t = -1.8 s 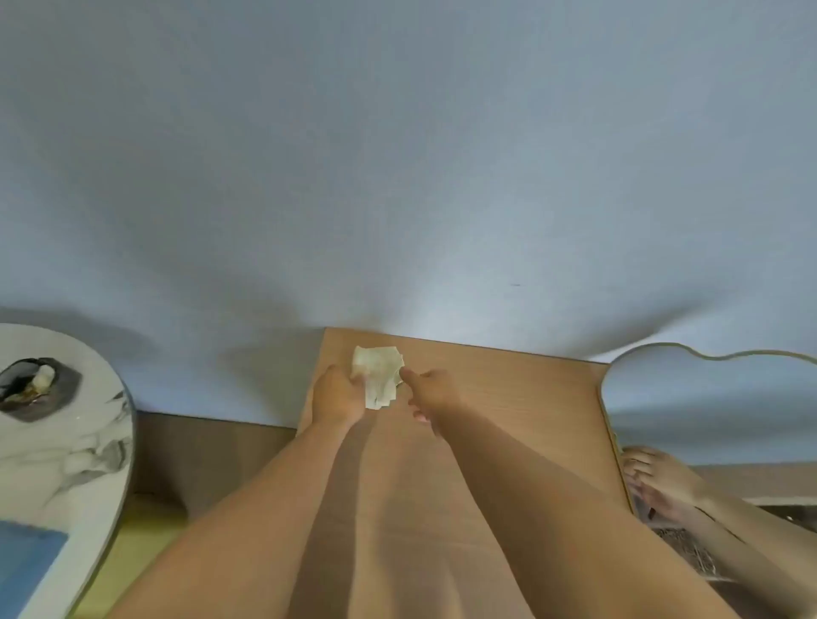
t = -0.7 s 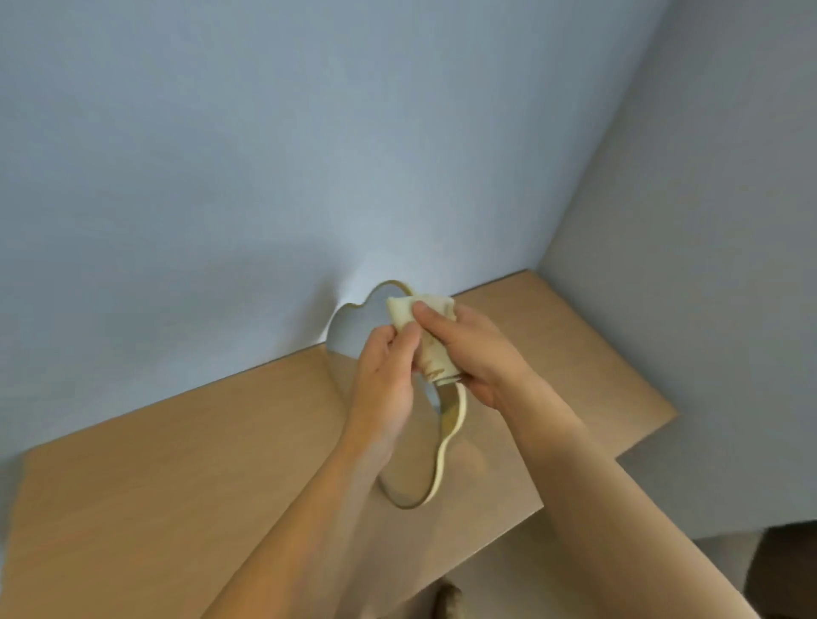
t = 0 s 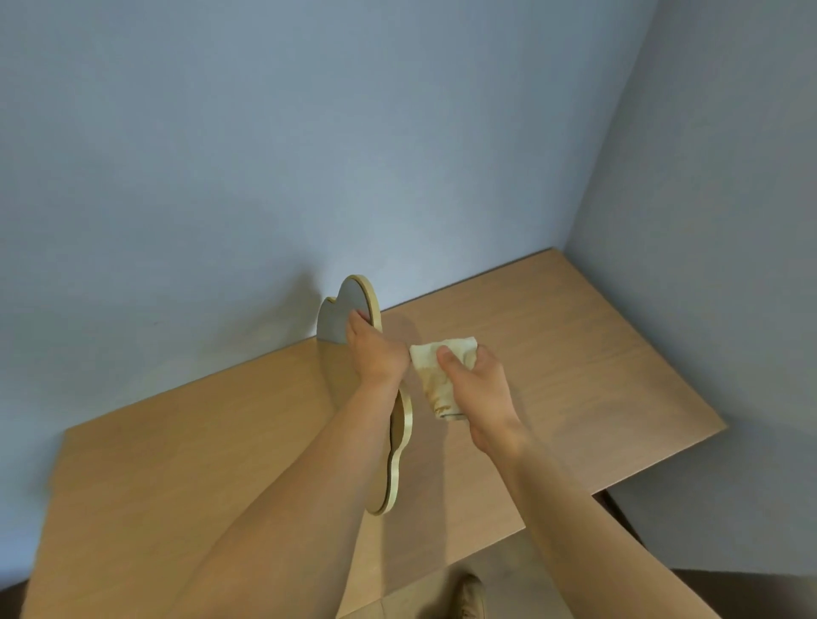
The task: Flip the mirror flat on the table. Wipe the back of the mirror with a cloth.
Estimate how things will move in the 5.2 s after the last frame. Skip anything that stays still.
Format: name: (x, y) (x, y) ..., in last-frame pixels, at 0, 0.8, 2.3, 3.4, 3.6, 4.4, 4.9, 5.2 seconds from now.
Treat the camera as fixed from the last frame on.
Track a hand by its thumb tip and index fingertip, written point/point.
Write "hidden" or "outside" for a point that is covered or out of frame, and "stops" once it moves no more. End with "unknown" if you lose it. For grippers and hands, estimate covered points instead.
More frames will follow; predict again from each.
folded cream cloth: (443, 375) (231, 482) (306, 501) (327, 456) (220, 490) (206, 498) (339, 451) (189, 480)
cloud-shaped wooden mirror: (365, 393) (268, 433) (265, 448) stops
left hand: (388, 353)/(371, 321) (192, 403)/(212, 402) (167, 454)/(209, 438) (166, 452)/(205, 435) (170, 451)/(213, 432) (173, 451)/(222, 438) (169, 452)/(210, 435) (155, 454)/(223, 443)
right hand: (443, 348)/(447, 355) (231, 457)/(251, 458) (300, 486)/(321, 494) (321, 440)/(336, 441) (213, 478)/(235, 478) (202, 486)/(224, 489) (333, 430)/(348, 440) (181, 468)/(210, 463)

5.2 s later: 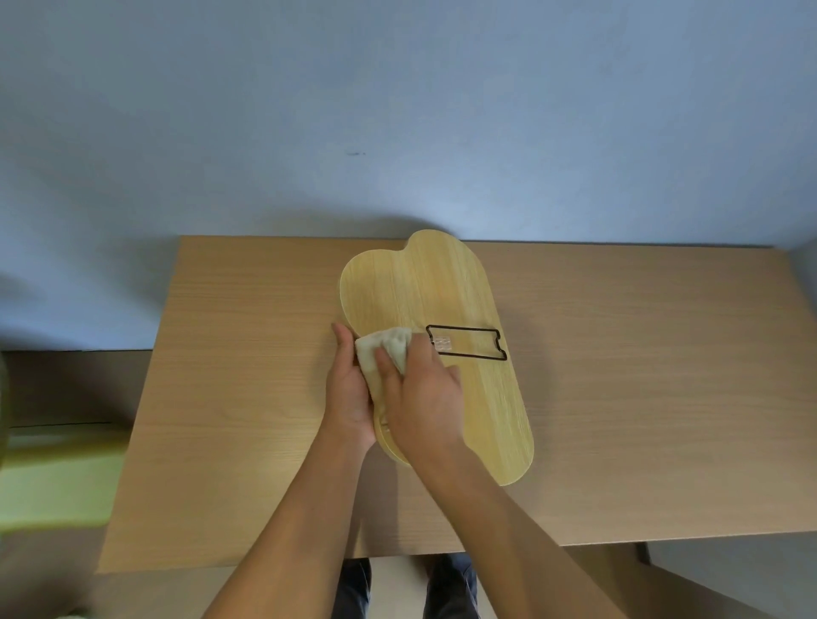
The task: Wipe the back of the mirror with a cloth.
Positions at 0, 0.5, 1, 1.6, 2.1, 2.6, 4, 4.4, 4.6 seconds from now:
folded cream cloth: (383, 366) (390, 332) (403, 305) (416, 280) (388, 266) (456, 268) (496, 268) (413, 239) (467, 252)
cloud-shaped wooden mirror: (435, 357) (436, 354) (429, 361) (420, 360) (418, 356) stops
left hand: (342, 319)/(406, 332) (346, 327)/(397, 323) (345, 323)/(386, 319) (343, 325)/(384, 320) (339, 324)/(372, 313) (336, 327)/(366, 319) stops
right hand: (383, 351)/(404, 354) (389, 316)/(409, 327) (403, 281)/(421, 294) (418, 253)/(435, 274) (384, 244)/(403, 259) (455, 244)/(469, 262) (503, 248)/(514, 263) (410, 218)/(427, 232) (469, 236)/(482, 253)

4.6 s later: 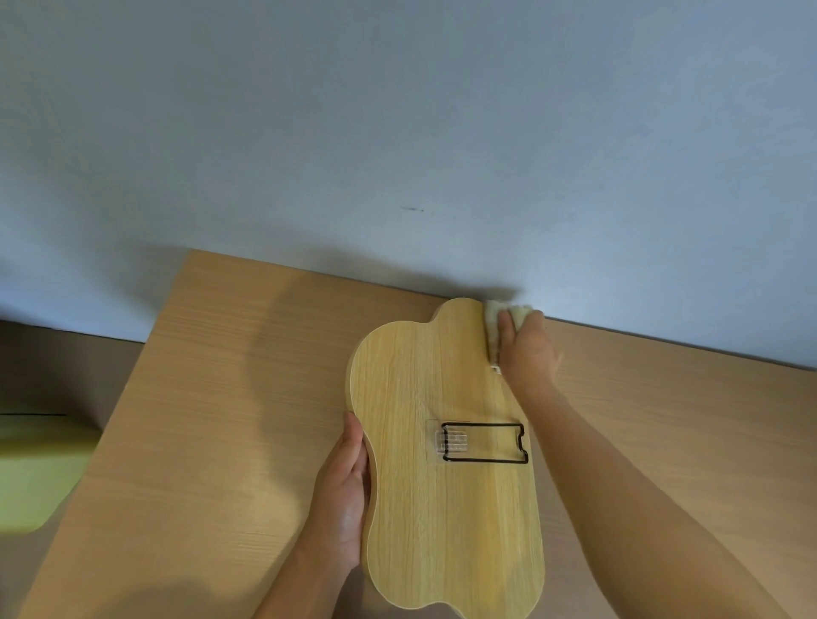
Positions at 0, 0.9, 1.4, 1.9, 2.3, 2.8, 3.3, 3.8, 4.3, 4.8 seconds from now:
folded cream cloth: (503, 328) (518, 365) (442, 357) (535, 370) (437, 355) (513, 394) (517, 441) (437, 420) (528, 440) (458, 422)
right hand: (509, 311)/(519, 332) (527, 345)/(534, 366) (448, 341)/(460, 356) (541, 354)/(554, 373) (447, 345)/(461, 361) (530, 379)/(539, 401) (542, 432)/(547, 449) (465, 417)/(476, 431) (550, 433)/(558, 453) (481, 419)/(487, 431)

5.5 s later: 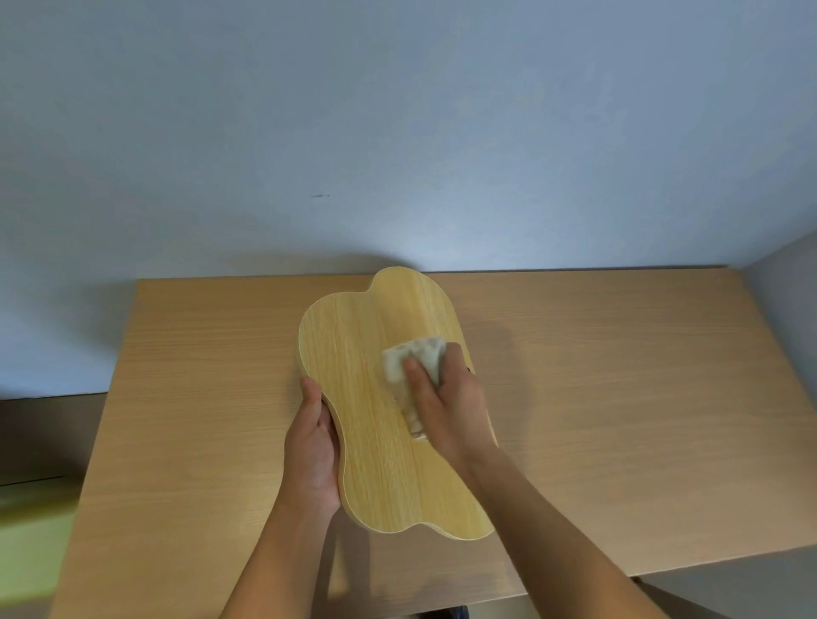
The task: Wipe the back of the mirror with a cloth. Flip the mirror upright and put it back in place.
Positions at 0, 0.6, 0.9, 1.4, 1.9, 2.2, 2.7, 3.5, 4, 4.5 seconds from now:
folded cream cloth: (414, 378) (515, 365) (492, 367) (492, 367) (492, 367) (577, 394) (686, 321) (358, 276) (240, 310) (250, 317)
cloud-shaped wooden mirror: (403, 403) (415, 398) (434, 392) (476, 379) (515, 378) (531, 378) (546, 353) stops
left hand: (301, 375)/(344, 363) (349, 350)/(378, 343) (431, 366)/(434, 336) (540, 338)/(553, 290) (630, 335)/(591, 277) (639, 345)/(616, 307) (749, 301)/(791, 322) (306, 280)/(327, 277) (173, 304)/(180, 302) (183, 309)/(184, 311)
right hand: (414, 360)/(428, 370) (520, 371)/(525, 350) (481, 403)/(474, 340) (537, 370)/(524, 338) (589, 367)/(579, 357) (594, 369)/(588, 366) outside/(791, 286) (344, 258)/(349, 259) (186, 288)/(200, 290) (209, 300)/(231, 301)

